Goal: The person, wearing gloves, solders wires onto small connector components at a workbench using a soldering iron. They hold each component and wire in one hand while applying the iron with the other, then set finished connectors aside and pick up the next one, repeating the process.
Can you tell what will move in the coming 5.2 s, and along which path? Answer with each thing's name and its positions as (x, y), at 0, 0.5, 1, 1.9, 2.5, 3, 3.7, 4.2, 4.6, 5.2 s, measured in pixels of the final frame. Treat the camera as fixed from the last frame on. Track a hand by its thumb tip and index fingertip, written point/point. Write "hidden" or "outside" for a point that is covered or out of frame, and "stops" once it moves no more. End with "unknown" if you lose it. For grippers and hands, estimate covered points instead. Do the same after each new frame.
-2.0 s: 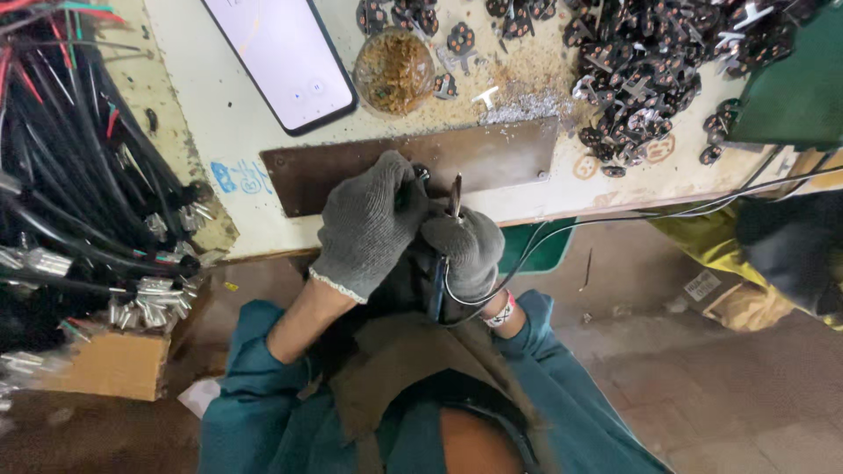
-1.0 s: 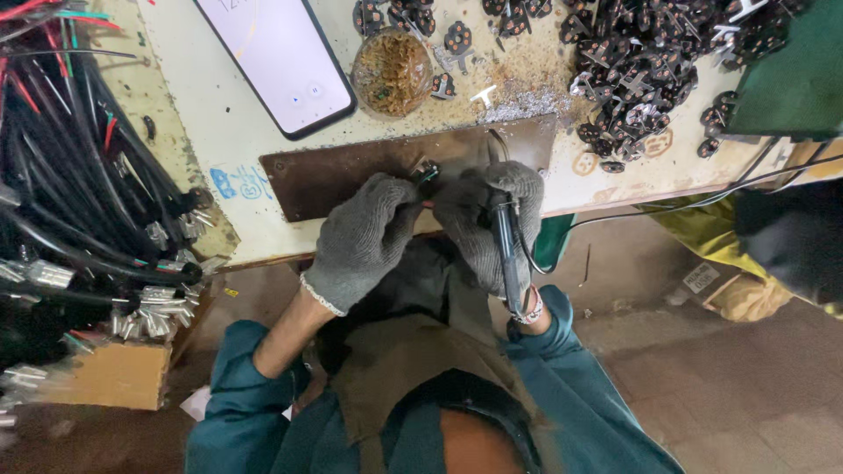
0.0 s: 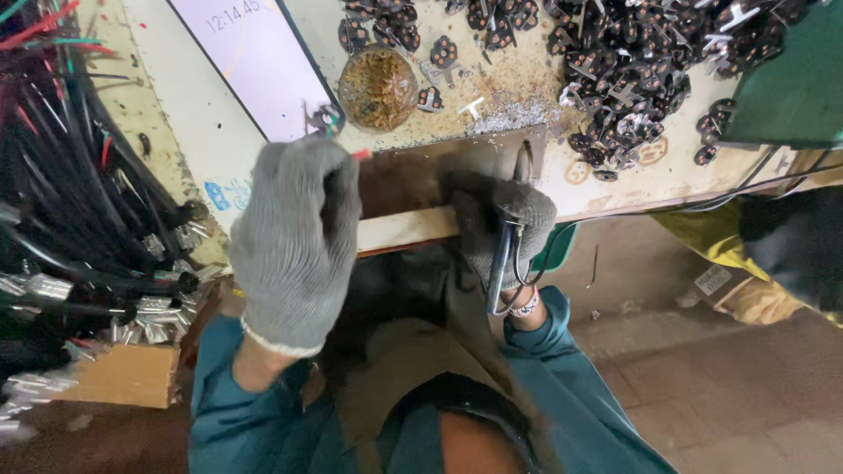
blue-handled soldering iron: (508, 233) (473, 230) (472, 234) (482, 259) (476, 262) (467, 262) (495, 244) (596, 214) (493, 235) (501, 235)
black cable with coloured wires: (345, 149) (412, 197) (419, 196) (416, 191) (416, 192) hidden hidden (415, 192) (396, 192) (409, 197)
small round black connector: (325, 120) (416, 185) (422, 182) (419, 186) (420, 186) (419, 184) (420, 187) (419, 188) (401, 187) (413, 191)
small round black connector: hidden hidden hidden hidden hidden hidden hidden hidden (466, 174) (439, 164)
left hand: (365, 162)/(353, 146) (400, 209)/(399, 189) (410, 205)/(407, 191) (414, 200)/(407, 188) (409, 206)/(408, 192) (413, 208)/(411, 194) (413, 210)/(409, 193) (412, 207)/(407, 199) (393, 203)/(388, 193) (405, 210)/(401, 197)
right hand: (451, 200)/(456, 187) (431, 204)/(457, 197) (425, 217)/(445, 193) (451, 236)/(452, 228) (447, 247)/(448, 229) (441, 244)/(445, 230) (454, 222)/(472, 210) (561, 180)/(590, 193) (480, 224)/(487, 209) (445, 202)/(457, 199)

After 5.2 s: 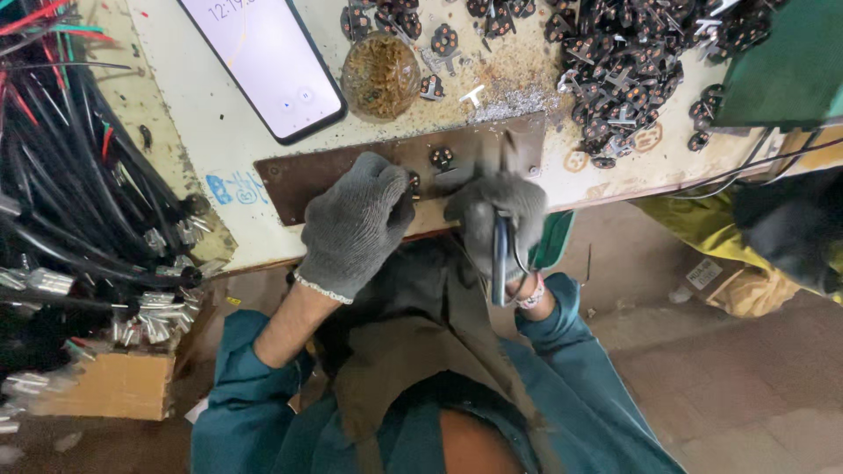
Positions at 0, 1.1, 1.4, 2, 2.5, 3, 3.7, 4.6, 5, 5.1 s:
blue-handled soldering iron: (502, 224) (503, 214) (496, 210) (489, 240) (495, 229) (503, 238) (504, 240) (507, 210) (502, 223) (501, 247)
black cable with coloured wires: hidden hidden (0, 323) (410, 228) (407, 219) (423, 222) (425, 226) (375, 181) (411, 178) (414, 179)
left hand: (406, 202)/(402, 188) (195, 218)/(128, 214) (123, 290)/(47, 287) (406, 243)/(400, 229) (400, 228)/(404, 219) (415, 238)/(412, 218) (417, 239)/(414, 226) (375, 181)/(365, 172) (409, 195)/(405, 181) (411, 194)/(407, 178)
right hand: (446, 194)/(458, 190) (466, 179)/(494, 179) (463, 179)/(489, 177) (429, 223)/(455, 208) (431, 225)/(438, 213) (440, 224)/(459, 205) (442, 217)/(454, 210) (458, 186)/(491, 170) (447, 207)/(477, 190) (459, 219)/(483, 203)

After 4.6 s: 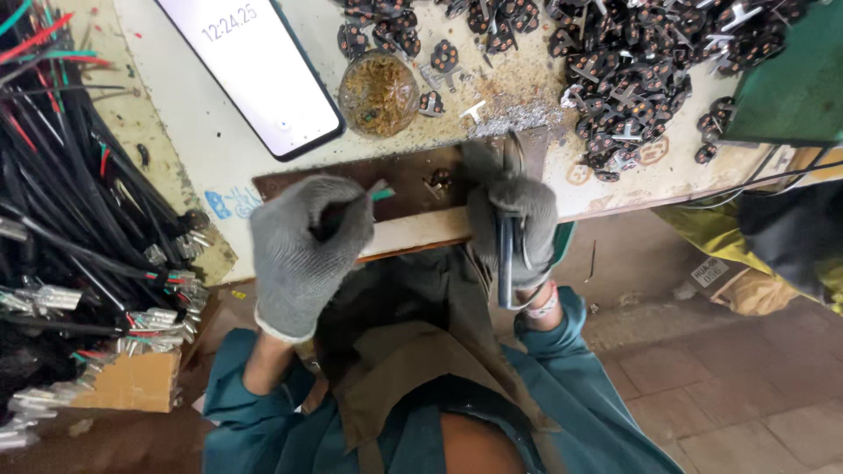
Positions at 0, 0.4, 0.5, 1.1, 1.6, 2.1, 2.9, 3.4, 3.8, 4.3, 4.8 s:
blue-handled soldering iron: (507, 224) (503, 235) (502, 257) (475, 262) (483, 259) (479, 256) (479, 257) (525, 238) (511, 217) (486, 233) (480, 233)
small round black connector: (441, 179) (441, 179) (441, 179) (423, 181) (424, 182) (423, 179) (422, 178) (422, 190) (422, 187) (433, 210) (429, 221)
black cable with coloured wires: (374, 195) (412, 188) (414, 190) (418, 189) (420, 188) hidden hidden (415, 195) (411, 194) (416, 208) (421, 221)
left hand: (375, 195)/(364, 187) (409, 206)/(405, 192) (411, 205)/(407, 190) (417, 206)/(410, 190) (421, 208)/(415, 183) (420, 212)/(415, 187) (420, 209)/(415, 186) (415, 208)/(411, 189) (416, 212)/(408, 189) (411, 219)/(408, 208) (412, 228)/(402, 213)
right hand: (459, 197)/(492, 184) (447, 217)/(478, 201) (459, 228)/(484, 214) (450, 246)/(454, 232) (454, 232)/(459, 226) (449, 237)/(453, 225) (459, 236)/(464, 223) (478, 206)/(503, 194) (455, 196)/(488, 179) (424, 235)/(467, 190) (416, 237)/(451, 199)

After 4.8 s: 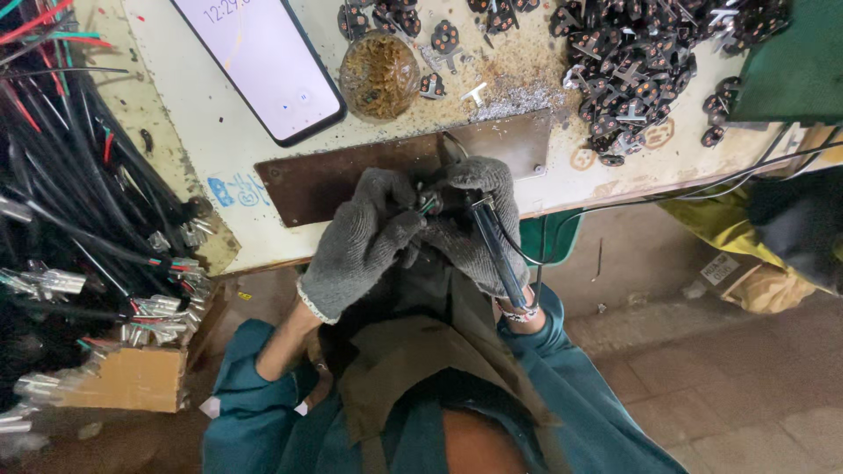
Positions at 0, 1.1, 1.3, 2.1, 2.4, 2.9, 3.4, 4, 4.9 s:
blue-handled soldering iron: (483, 220) (510, 223) (512, 227) (509, 215) (511, 219) (530, 209) (480, 215) (484, 212) (498, 232)
small round black connector: (432, 201) (423, 172) (424, 166) (403, 168) (428, 178) (323, 27) (405, 160) (423, 170) (428, 170)
black cable with coloured wires: (424, 209) (421, 209) (427, 201) (414, 200) (432, 205) (349, 63) (403, 181) (420, 190) (421, 180)
left hand: (415, 217)/(405, 201) (416, 217)/(416, 214) (421, 215)/(417, 210) (408, 215)/(406, 203) (425, 211)/(422, 200) (362, 78)/(352, 72) (404, 223)/(406, 205) (413, 194)/(413, 178) (417, 188)/(416, 173)
right hand: (419, 226)/(454, 185) (443, 219)/(456, 197) (443, 214)/(462, 197) (449, 209)/(484, 178) (447, 213)/(456, 199) (475, 186)/(500, 170) (435, 199)/(464, 183) (440, 189)/(468, 177) (454, 212)/(464, 202)

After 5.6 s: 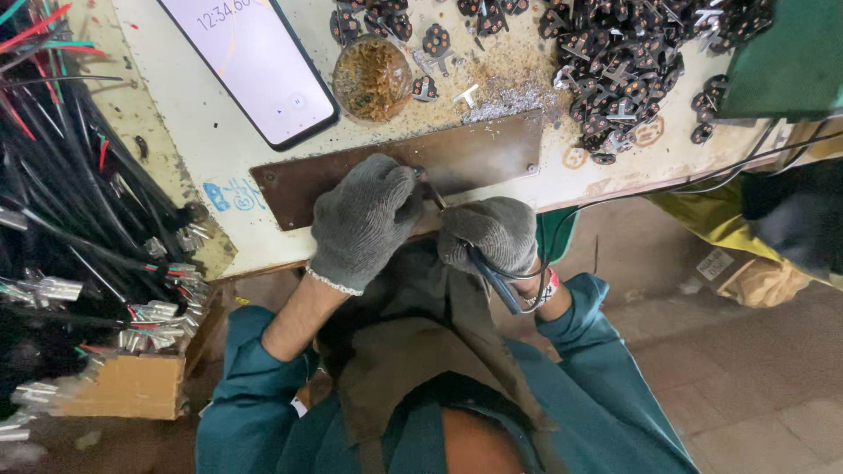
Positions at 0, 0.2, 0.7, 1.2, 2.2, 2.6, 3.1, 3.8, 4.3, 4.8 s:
blue-handled soldering iron: (472, 250) (480, 251) (467, 251) (536, 219) (496, 212) (473, 206) (507, 199) (527, 215) (487, 230) (482, 226)
small round black connector: (420, 174) (420, 173) (422, 174) (391, 177) (413, 181) (406, 186) hidden hidden hidden hidden
black cable with coloured wires: hidden hidden hidden (385, 182) (408, 188) (359, 218) hidden hidden hidden hidden
black cable with coloured wires: hidden hidden hidden hidden hidden hidden hidden (424, 246) (389, 219) (401, 220)
left hand: (416, 194)/(411, 180) (417, 195)/(409, 186) (416, 200)/(413, 181) (391, 194)/(384, 185) (408, 204)/(399, 192) (353, 223)/(343, 200) (310, 192)/(254, 152) (388, 294)/(390, 264) (390, 230)/(386, 221) (394, 231)/(398, 223)
right hand: (445, 239)/(446, 221) (446, 235)/(449, 217) (439, 241)/(440, 220) (500, 187)/(511, 177) (464, 190)/(470, 180) (433, 193)/(471, 181) (468, 175)/(488, 168) (469, 198)/(459, 188) (441, 210)/(458, 187) (413, 236)/(437, 204)

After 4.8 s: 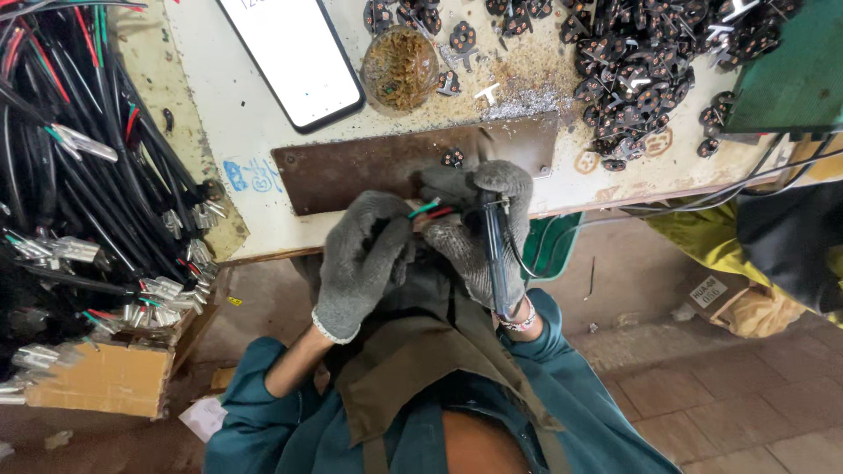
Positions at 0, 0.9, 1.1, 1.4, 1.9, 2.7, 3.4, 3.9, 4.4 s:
blue-handled soldering iron: (494, 224) (496, 229) (510, 229) (512, 231) (490, 213) (507, 230) (486, 244) stops
small round black connector: (453, 159) (453, 159) (453, 159) (453, 159) (453, 159) (453, 159) (429, 157) (434, 161) (433, 151)
black cable with coloured wires: (414, 215) (420, 233) (424, 233) (430, 220) (389, 104) (420, 174) (425, 172) stops
left hand: (405, 227)/(410, 219) (407, 244)/(407, 232) (414, 237)/(414, 232) (422, 230)/(418, 227) (404, 101)/(386, 101) (419, 185)/(411, 172) (426, 185)/(418, 172) (428, 182)/(424, 164) (431, 183)/(423, 165)
right hand: (425, 231)/(451, 199) (428, 244)/(462, 202) (434, 234)/(450, 214) (434, 229)/(443, 214) (447, 184)/(484, 180) (455, 204)/(486, 187) (465, 217)/(473, 219) (465, 214)/(470, 209) (462, 221)/(467, 210)

